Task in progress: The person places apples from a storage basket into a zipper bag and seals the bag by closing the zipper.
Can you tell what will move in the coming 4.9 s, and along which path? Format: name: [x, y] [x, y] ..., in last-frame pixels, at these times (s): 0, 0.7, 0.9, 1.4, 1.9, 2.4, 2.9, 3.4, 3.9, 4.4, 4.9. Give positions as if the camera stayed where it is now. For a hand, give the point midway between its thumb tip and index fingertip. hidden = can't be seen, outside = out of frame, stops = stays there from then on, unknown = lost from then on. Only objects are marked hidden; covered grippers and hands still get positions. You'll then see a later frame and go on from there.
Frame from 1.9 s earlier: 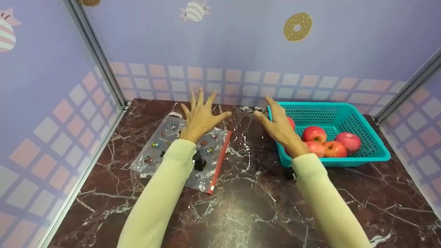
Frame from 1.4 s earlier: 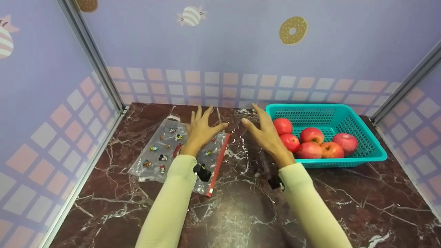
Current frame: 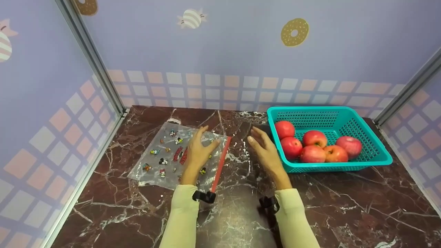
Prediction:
clear printed bag with red zipper: [181, 156] [181, 156] [182, 156] [185, 154] [198, 149] [213, 145] [224, 140] [230, 138] [231, 126] [232, 124] [229, 140]
left hand: [211, 130] [219, 147] [221, 153] [217, 147] [225, 139] [224, 132] [213, 127] [218, 130] [201, 123] [196, 122] [211, 126]
right hand: [248, 129] [247, 135] [245, 137] [238, 142] [230, 143] [244, 137] [256, 128] [263, 127] [270, 126] [271, 128] [262, 129]

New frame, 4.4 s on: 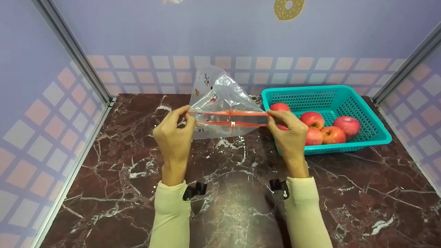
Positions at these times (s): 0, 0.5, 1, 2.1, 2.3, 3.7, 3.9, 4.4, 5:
clear printed bag with red zipper: [220, 108] [218, 127] [215, 129] [212, 130] stops
left hand: [184, 108] [201, 111] [210, 113] stops
right hand: [266, 111] [256, 113] [253, 116] [279, 105] [282, 104] [282, 124] stops

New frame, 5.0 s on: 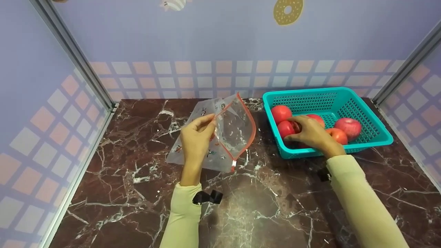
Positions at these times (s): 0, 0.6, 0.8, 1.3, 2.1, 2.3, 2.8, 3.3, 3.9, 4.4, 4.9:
red apple: [287, 130] [286, 124] [285, 119] [279, 113] [253, 117] [247, 121] [240, 129] [244, 129] [211, 152] [178, 156] [178, 156]
right hand: [283, 127] [285, 119] [286, 114] [280, 109] [256, 113] [250, 118] [241, 124] [243, 125] [247, 120] [245, 119] [253, 116]

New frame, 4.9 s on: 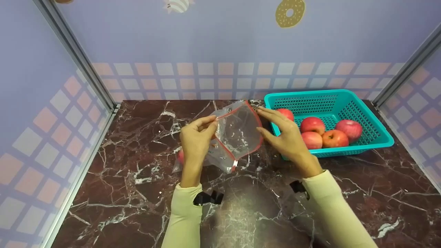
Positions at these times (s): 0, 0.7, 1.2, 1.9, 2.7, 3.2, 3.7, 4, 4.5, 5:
red apple: [285, 115] [285, 115] [285, 115] [285, 115] [286, 119] [288, 120] [286, 121] [288, 115] [283, 105] [273, 105]
right hand: [255, 117] [278, 106] [280, 108] [279, 112] [284, 116] [285, 116] [283, 116] [285, 110] [283, 101] [275, 101]

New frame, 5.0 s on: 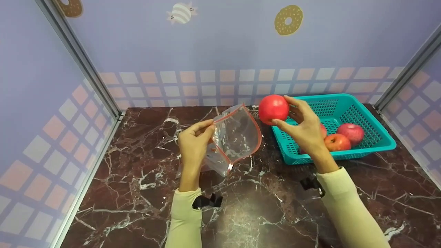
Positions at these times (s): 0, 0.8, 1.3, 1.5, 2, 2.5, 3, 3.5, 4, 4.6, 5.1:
red apple: [274, 110] [253, 129] [248, 134] [248, 136] [248, 136] [215, 156] stops
right hand: [276, 106] [256, 126] [249, 130] [248, 132] [249, 132] [248, 131] [248, 132] [271, 121] [291, 115] [306, 116] [307, 120]

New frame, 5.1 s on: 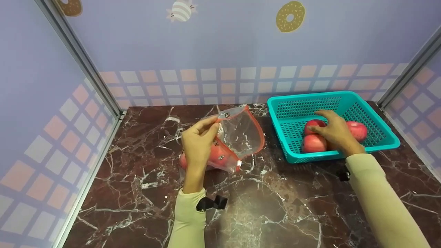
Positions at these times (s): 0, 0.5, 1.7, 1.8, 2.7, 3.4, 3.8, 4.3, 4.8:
red apple: [314, 127] [314, 127] [316, 114] [313, 113] [280, 115] [252, 132] [247, 133] [243, 138] [244, 140]
right hand: [309, 118] [309, 121] [313, 107] [312, 106] [283, 110] [253, 127] [247, 130] [241, 135] [241, 136]

